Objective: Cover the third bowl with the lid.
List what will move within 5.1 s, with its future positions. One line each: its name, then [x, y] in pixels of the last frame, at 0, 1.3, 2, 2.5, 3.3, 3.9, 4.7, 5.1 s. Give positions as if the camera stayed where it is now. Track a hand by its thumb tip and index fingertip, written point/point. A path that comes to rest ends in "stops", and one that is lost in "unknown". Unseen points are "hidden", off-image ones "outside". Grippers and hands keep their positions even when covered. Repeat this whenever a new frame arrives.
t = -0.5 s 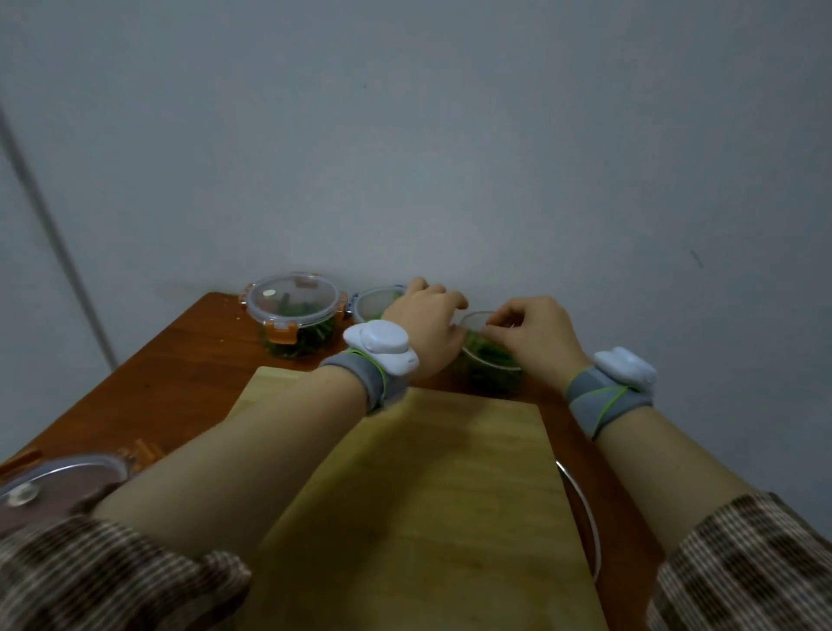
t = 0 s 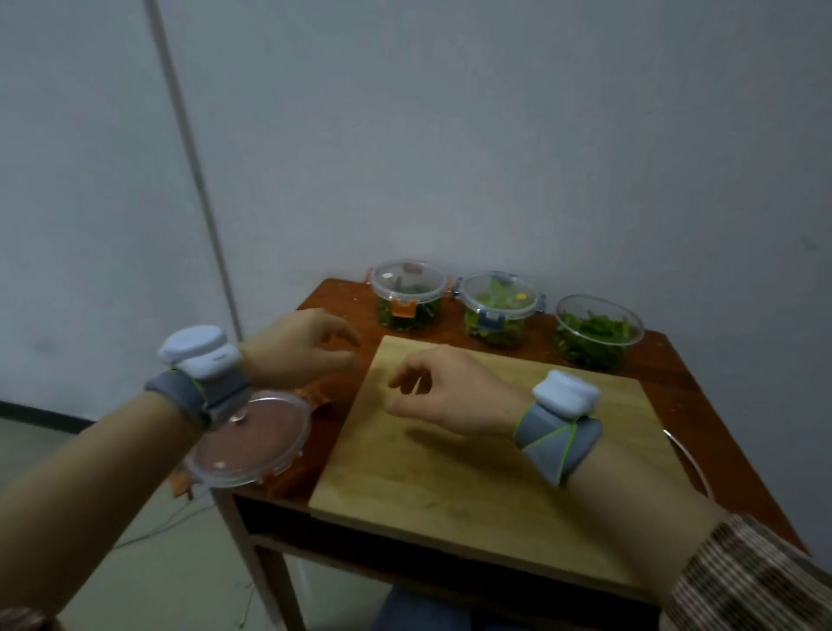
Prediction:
clear round lid with orange clips: [250, 437] [419, 250] [611, 300] [603, 310] [591, 318] [613, 318] [617, 318] [623, 316]
small transparent bowl of chopped green pepper: [597, 334] [597, 334] [597, 334] [597, 334] [599, 332] [621, 335] [623, 333] [628, 332]
left hand: [359, 358]/[364, 343] [351, 213]/[396, 261] [587, 273]/[597, 278] [592, 276]/[574, 304] [593, 310]/[561, 312] [613, 312]/[593, 271] [618, 313]/[599, 291] [622, 314]/[603, 316]
right hand: [382, 400]/[387, 383] [453, 268]/[458, 196] [640, 257]/[616, 275] [623, 275]/[624, 284] [600, 281]/[609, 285] [622, 287]/[632, 292] [624, 286]/[629, 294] [653, 299]/[663, 309]

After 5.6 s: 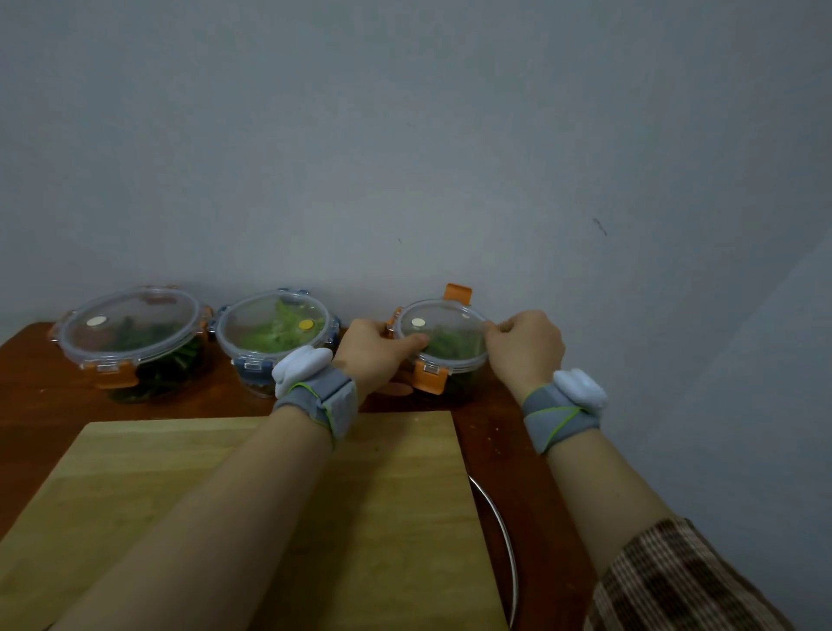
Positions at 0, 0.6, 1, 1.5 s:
left hand: [427, 335]/[417, 341] [416, 330]/[406, 326] [413, 319]/[390, 322] [409, 326]/[393, 353]
right hand: [494, 322]/[496, 345] [480, 344]/[485, 369] [485, 330]/[496, 334] [476, 336]/[496, 353]

